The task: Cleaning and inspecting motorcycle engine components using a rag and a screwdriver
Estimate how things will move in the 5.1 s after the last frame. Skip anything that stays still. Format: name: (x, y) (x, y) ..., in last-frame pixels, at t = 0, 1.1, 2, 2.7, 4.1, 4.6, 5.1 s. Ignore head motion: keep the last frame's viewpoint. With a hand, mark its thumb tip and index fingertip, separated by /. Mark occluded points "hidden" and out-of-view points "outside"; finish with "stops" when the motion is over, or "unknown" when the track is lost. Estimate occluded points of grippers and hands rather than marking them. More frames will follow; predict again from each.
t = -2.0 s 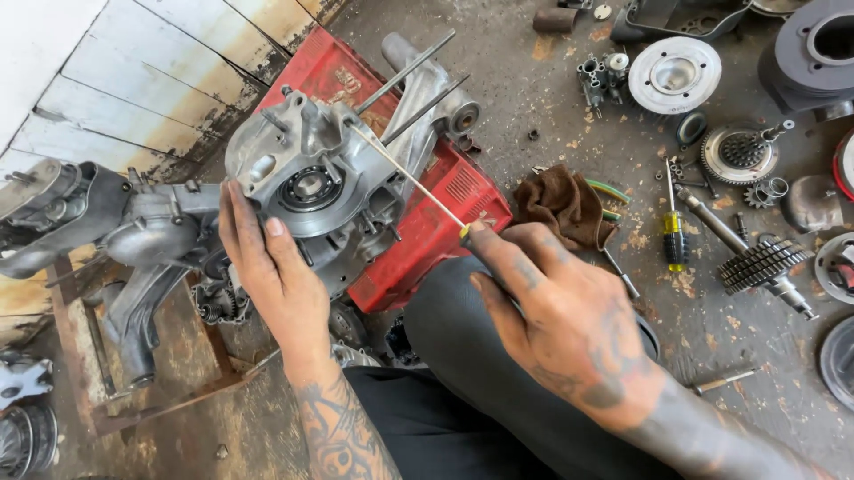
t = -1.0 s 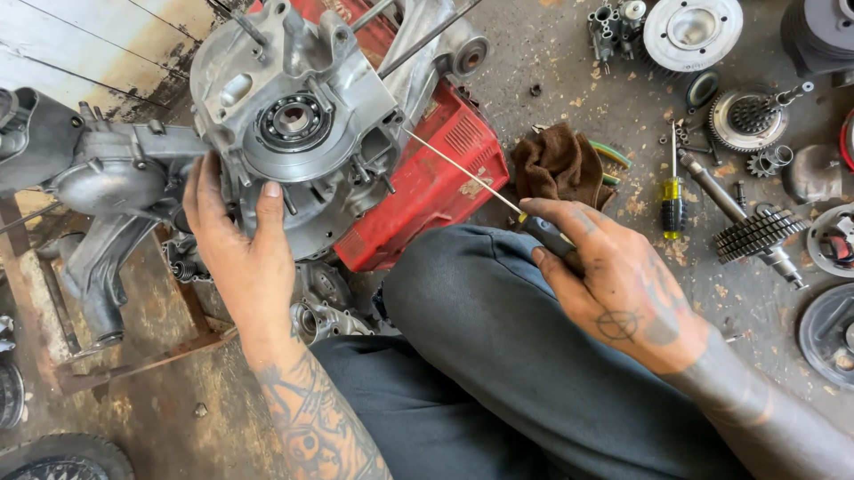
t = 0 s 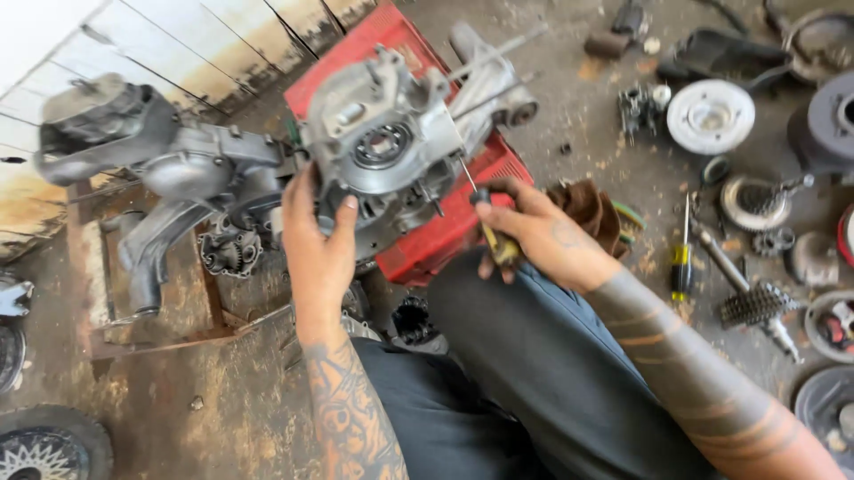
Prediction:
long screwdriver with black and yellow handle: (476, 191) (403, 274) (401, 259) (405, 260) (404, 276) (398, 279) (410, 270)
silver engine crankcase with bearing and long studs: (394, 140) (375, 153) (394, 147) (397, 148) stops
left hand: (352, 200)/(313, 162) (328, 244)/(312, 196) (336, 219)/(316, 197) (341, 226)/(315, 203) stops
right hand: (486, 209)/(481, 187) (432, 323)/(419, 272) (449, 314)/(412, 259) (455, 306)/(414, 259) (439, 322)/(411, 274) (432, 323)/(406, 280) (452, 320)/(421, 275)

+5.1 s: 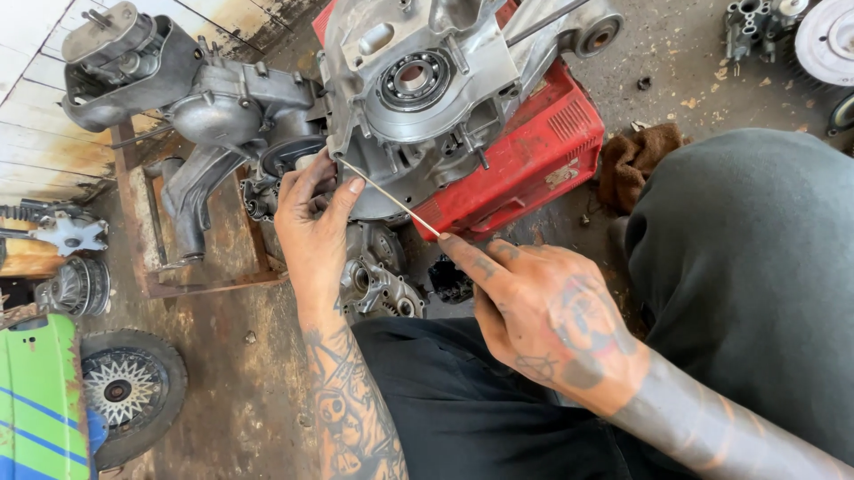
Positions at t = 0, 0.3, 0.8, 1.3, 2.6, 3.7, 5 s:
long screwdriver with black and yellow handle: (435, 232) (441, 228) (442, 223) (435, 237) (440, 234) (449, 235) (452, 242)
left hand: (362, 186)/(334, 153) (362, 188)/(336, 158) (364, 189)/(336, 161) (365, 190)/(339, 164) (363, 192)/(337, 169) (376, 200)/(343, 171) (382, 207)/(350, 180)
right hand: (485, 292)/(448, 238) (496, 290)/(453, 231) (488, 278)/(452, 220) (474, 297)/(443, 235) (481, 290)/(449, 235) stops

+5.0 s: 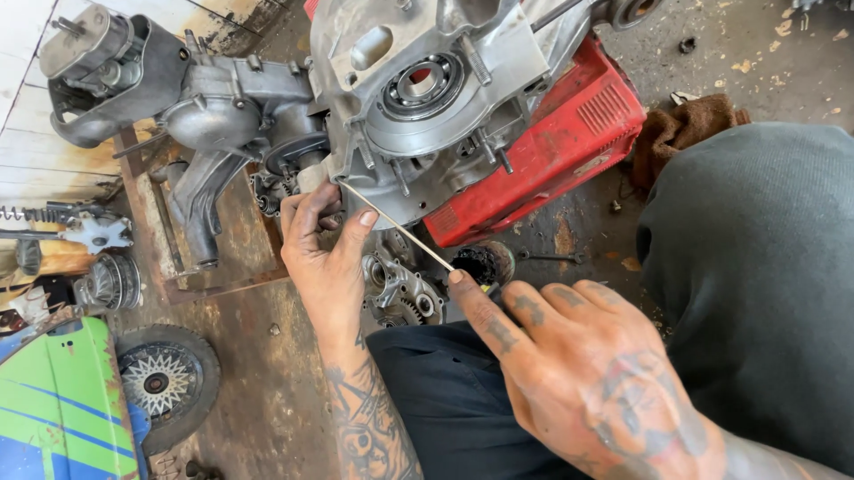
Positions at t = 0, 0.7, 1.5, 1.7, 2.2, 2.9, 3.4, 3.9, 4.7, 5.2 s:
long screwdriver with black and yellow handle: (450, 268) (449, 254) (454, 266) (444, 293) (466, 279) (422, 278) (396, 296) (345, 297) (365, 322) (400, 341)
silver engine crankcase with bearing and long studs: (432, 91) (427, 91) (428, 94) (428, 93) (422, 93) (394, 103) (375, 133) (378, 124) (377, 133) (386, 120)
left hand: (377, 216)/(340, 187) (376, 211)/(340, 192) (385, 218)/(339, 188) (391, 218)/(340, 189) (340, 190)/(329, 182) (305, 209)/(301, 187) (316, 221)/(316, 200) (319, 208)/(317, 193) (322, 204)/(321, 186) (324, 201)/(329, 182)
right hand: (500, 331)/(450, 260) (516, 325)/(460, 256) (517, 342)/(467, 268) (520, 356)/(455, 297) (533, 351)/(480, 289) (492, 356)/(437, 281) (457, 355)/(412, 295) (384, 355)/(355, 294) (398, 378)/(368, 299) (444, 406)/(405, 325)

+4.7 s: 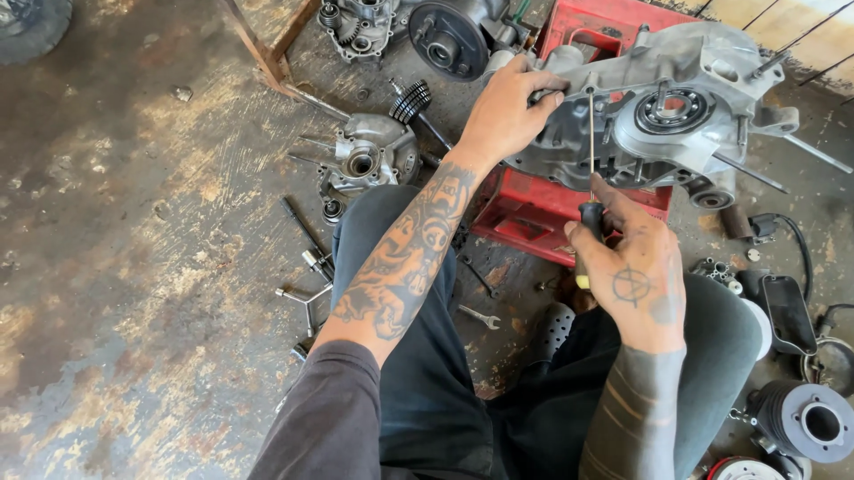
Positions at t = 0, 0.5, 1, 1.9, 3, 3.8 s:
long screwdriver with black and yellow handle: (591, 189) (596, 218) (612, 216) (622, 208) (631, 192) (601, 213)
silver engine crankcase with bearing and long studs: (654, 115) (659, 116) (668, 111) (687, 110) (693, 106) (673, 110)
left hand: (557, 99)/(565, 89) (554, 98)/(563, 93) (576, 118)/(581, 77) (607, 118)/(602, 72) (606, 127)/(604, 68) (548, 92)/(585, 55)
right hand: (578, 234)/(597, 181) (588, 271)/(600, 215) (615, 260)/(611, 210) (624, 253)/(612, 207) (627, 254)/(624, 207) (603, 277)/(606, 223)

